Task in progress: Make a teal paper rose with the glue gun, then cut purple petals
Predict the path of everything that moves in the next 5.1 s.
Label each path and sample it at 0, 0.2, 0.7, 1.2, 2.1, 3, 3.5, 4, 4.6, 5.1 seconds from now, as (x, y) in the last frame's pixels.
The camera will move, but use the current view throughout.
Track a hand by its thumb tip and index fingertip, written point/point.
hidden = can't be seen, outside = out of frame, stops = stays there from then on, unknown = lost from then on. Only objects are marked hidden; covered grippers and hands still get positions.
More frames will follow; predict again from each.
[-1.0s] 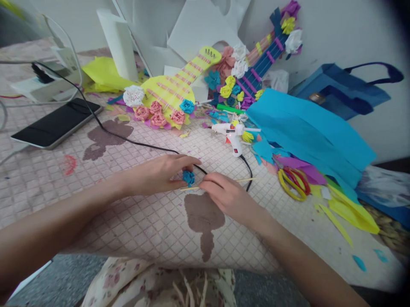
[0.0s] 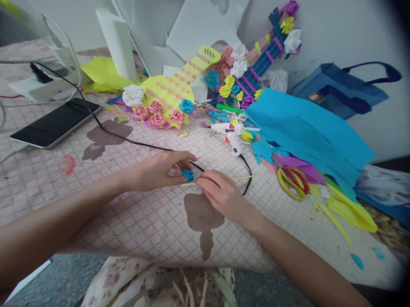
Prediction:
small teal paper rose: (188, 175) (188, 176) (188, 176) (188, 177) (188, 187) (182, 180) stops
thin wooden skewer: (218, 180) (219, 179) (221, 178) (222, 184) (221, 190) (233, 184) (238, 184) (239, 183) stops
left hand: (187, 180)/(197, 162) (188, 180)/(198, 163) (188, 180)/(199, 163) (189, 181)/(198, 166) (204, 181)/(191, 180) (194, 165)/(195, 169) (190, 173)/(188, 179) (190, 171)/(189, 176) (190, 168)/(187, 176) (185, 171)/(185, 176)
right hand: (204, 185)/(194, 185) (201, 185)/(194, 187) (199, 186)/(195, 188) (199, 188)/(199, 188) (205, 190)/(195, 181) (211, 184)/(194, 173) (212, 183)/(191, 177) (217, 180)/(193, 173) (217, 181)/(192, 173) (214, 183)/(189, 177)

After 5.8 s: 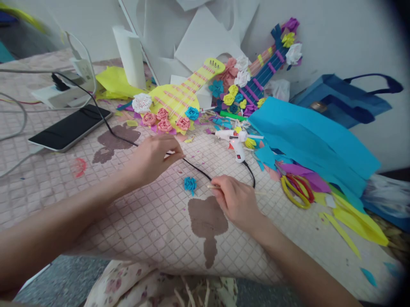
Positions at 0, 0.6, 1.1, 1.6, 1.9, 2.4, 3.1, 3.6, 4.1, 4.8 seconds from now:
thin wooden skewer: (240, 190) (229, 192) (225, 189) (224, 188) (224, 188) (225, 188) (229, 188) (230, 189) (234, 191) (236, 195)
left hand: (185, 155)/(181, 157) (192, 176)/(181, 176) (186, 191)/(194, 178) (192, 188)/(197, 181) (188, 191)/(199, 184) (189, 188)/(198, 181) (190, 190)/(198, 180) (189, 189)/(197, 182) (189, 197)/(198, 188) (190, 198)/(188, 199)
right hand: (213, 189)/(208, 183) (204, 192)/(209, 195) (206, 192)/(199, 191) (205, 192)/(200, 191) (204, 195)/(200, 195) (205, 195)/(197, 194) (202, 192)/(199, 195) (200, 194)/(198, 197) (197, 196)/(198, 198) (196, 197)/(199, 201)

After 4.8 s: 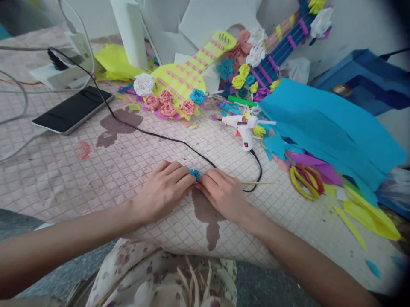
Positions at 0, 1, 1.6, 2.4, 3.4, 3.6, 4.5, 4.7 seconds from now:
left hand: (193, 185)/(191, 186) (194, 185)/(192, 185) (192, 187)/(192, 187) (193, 187)/(193, 186) (192, 184)/(195, 181) (192, 183)/(198, 177) (192, 184)/(197, 182) (193, 186)/(197, 186)

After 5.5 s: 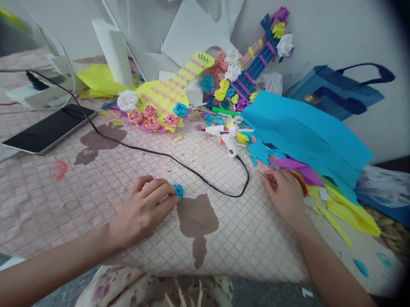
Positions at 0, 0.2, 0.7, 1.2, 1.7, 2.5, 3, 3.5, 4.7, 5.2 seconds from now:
thin wooden skewer: (282, 192) hidden hidden hidden (264, 194) (264, 194) (264, 194) (264, 194) hidden hidden
white corded glue gun: (227, 136) (227, 136) (232, 145) (231, 185) (221, 194) (218, 193) (221, 193) (221, 195) hidden (249, 180)
left hand: (173, 200)/(177, 202) (174, 200)/(177, 201) (173, 200)/(175, 201) (174, 194)/(177, 197) (175, 195)/(178, 190) (175, 194)/(179, 191) (176, 193)/(179, 193) (176, 194)/(179, 194) (176, 192)/(178, 196) (177, 190)/(179, 192)
right hand: (265, 177)/(265, 176) (248, 164)/(249, 157) (227, 159)/(229, 162) (226, 201)/(223, 196) (219, 205)/(218, 201) (216, 204)/(221, 202) (217, 204)/(226, 203) (217, 204)/(228, 205) unknown

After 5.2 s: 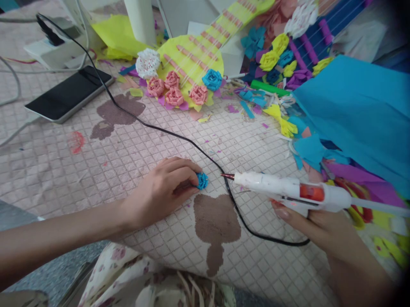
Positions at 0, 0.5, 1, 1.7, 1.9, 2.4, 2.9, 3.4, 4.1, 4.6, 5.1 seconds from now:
small teal paper rose: (202, 181) (202, 182) (202, 182) (202, 181) (202, 180) (201, 179) (222, 160) (221, 172) (228, 185) (228, 184) (227, 180)
white corded glue gun: (300, 193) (298, 191) (298, 191) (297, 190) (298, 186) (297, 161) (276, 131) (281, 131) (297, 131) stops
left hand: (196, 186)/(198, 189) (195, 188)/(198, 192) (196, 188)/(199, 191) (194, 185)/(202, 175) (194, 184)/(204, 173) (192, 182)/(206, 169) (212, 162)/(230, 143) (214, 175)/(228, 151) (217, 186)/(239, 167) (218, 187)/(239, 172) (217, 182)/(237, 158)
right hand: (275, 206)/(275, 204) (273, 205)/(274, 205) (274, 205)/(276, 205) (273, 204)/(272, 199) (274, 204)/(269, 197) (283, 174)/(278, 173) (267, 142)/(265, 140) (276, 147)/(277, 138) (245, 173)/(244, 165) (263, 167)/(266, 180) (261, 177)/(247, 174)

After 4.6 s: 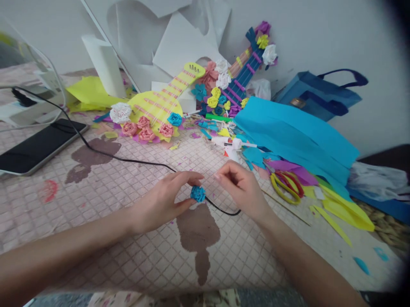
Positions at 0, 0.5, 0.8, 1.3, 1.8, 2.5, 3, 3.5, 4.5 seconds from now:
small teal paper rose: (198, 194) (196, 190) (195, 188) (193, 185) (189, 180) (193, 186) (192, 186) (189, 181) (190, 180)
left hand: (192, 198)/(203, 182) (191, 194)/(199, 172) (190, 192)/(196, 169) (188, 190)/(194, 166) (186, 185)/(191, 162) (189, 192)/(199, 172) (188, 190)/(198, 173) (185, 185)/(195, 166) (187, 184)/(191, 161)
right hand: (217, 175)/(221, 184) (217, 182)/(208, 182) (207, 187)/(203, 189) (223, 185)/(223, 191) (264, 154)/(262, 159) (201, 192)/(196, 195) (207, 186)/(209, 190) (272, 153)/(271, 163) (220, 172)/(220, 181)

